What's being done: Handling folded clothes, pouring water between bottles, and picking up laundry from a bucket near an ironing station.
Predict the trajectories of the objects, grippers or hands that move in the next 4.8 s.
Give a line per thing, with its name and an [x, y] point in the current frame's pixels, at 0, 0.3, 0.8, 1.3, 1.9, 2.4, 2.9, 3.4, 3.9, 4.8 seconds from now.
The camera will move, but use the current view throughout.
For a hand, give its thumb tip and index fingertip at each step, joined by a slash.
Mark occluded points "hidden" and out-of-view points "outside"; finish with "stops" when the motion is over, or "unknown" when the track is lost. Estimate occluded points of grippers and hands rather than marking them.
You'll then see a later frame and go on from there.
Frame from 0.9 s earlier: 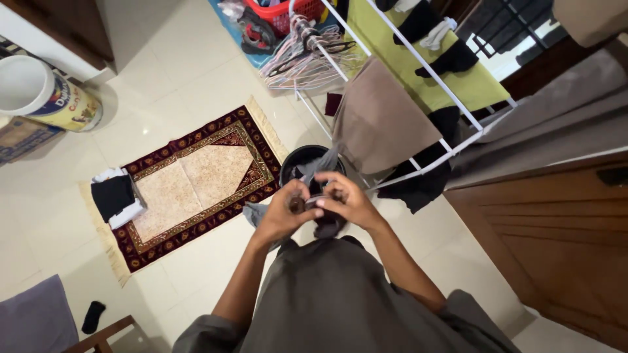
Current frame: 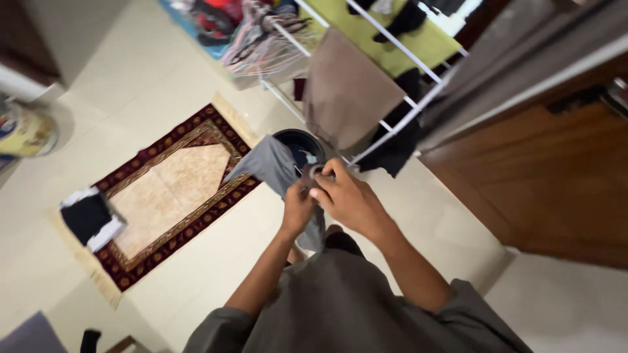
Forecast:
gray garment: [285, 176] [327, 191] [408, 173] [415, 173] [399, 160] [381, 157] stops
pink garment: hidden [284, 170] [284, 170] [284, 170] [284, 170] [284, 170] [274, 176] [278, 164] [313, 197] [298, 179]
black garment: [394, 147] [394, 147] [403, 128] [426, 124] [417, 127] stops
left hand: [321, 189]/[320, 190] [349, 191]/[345, 177] [434, 162]/[437, 161] [445, 144]/[446, 146] [412, 135]/[410, 131] [309, 189]/[306, 183] [263, 205]/[265, 201] [284, 169]/[296, 173] [285, 209]/[300, 217] [281, 228]/[289, 186]
right hand: [314, 192]/[316, 184] [377, 184]/[376, 178] [414, 126]/[425, 118] [454, 115]/[454, 113] [440, 138]/[446, 125] [312, 189]/[307, 181] [277, 179]/[280, 173] [275, 195]/[283, 190] [315, 171]/[299, 180] [313, 190]/[314, 169]

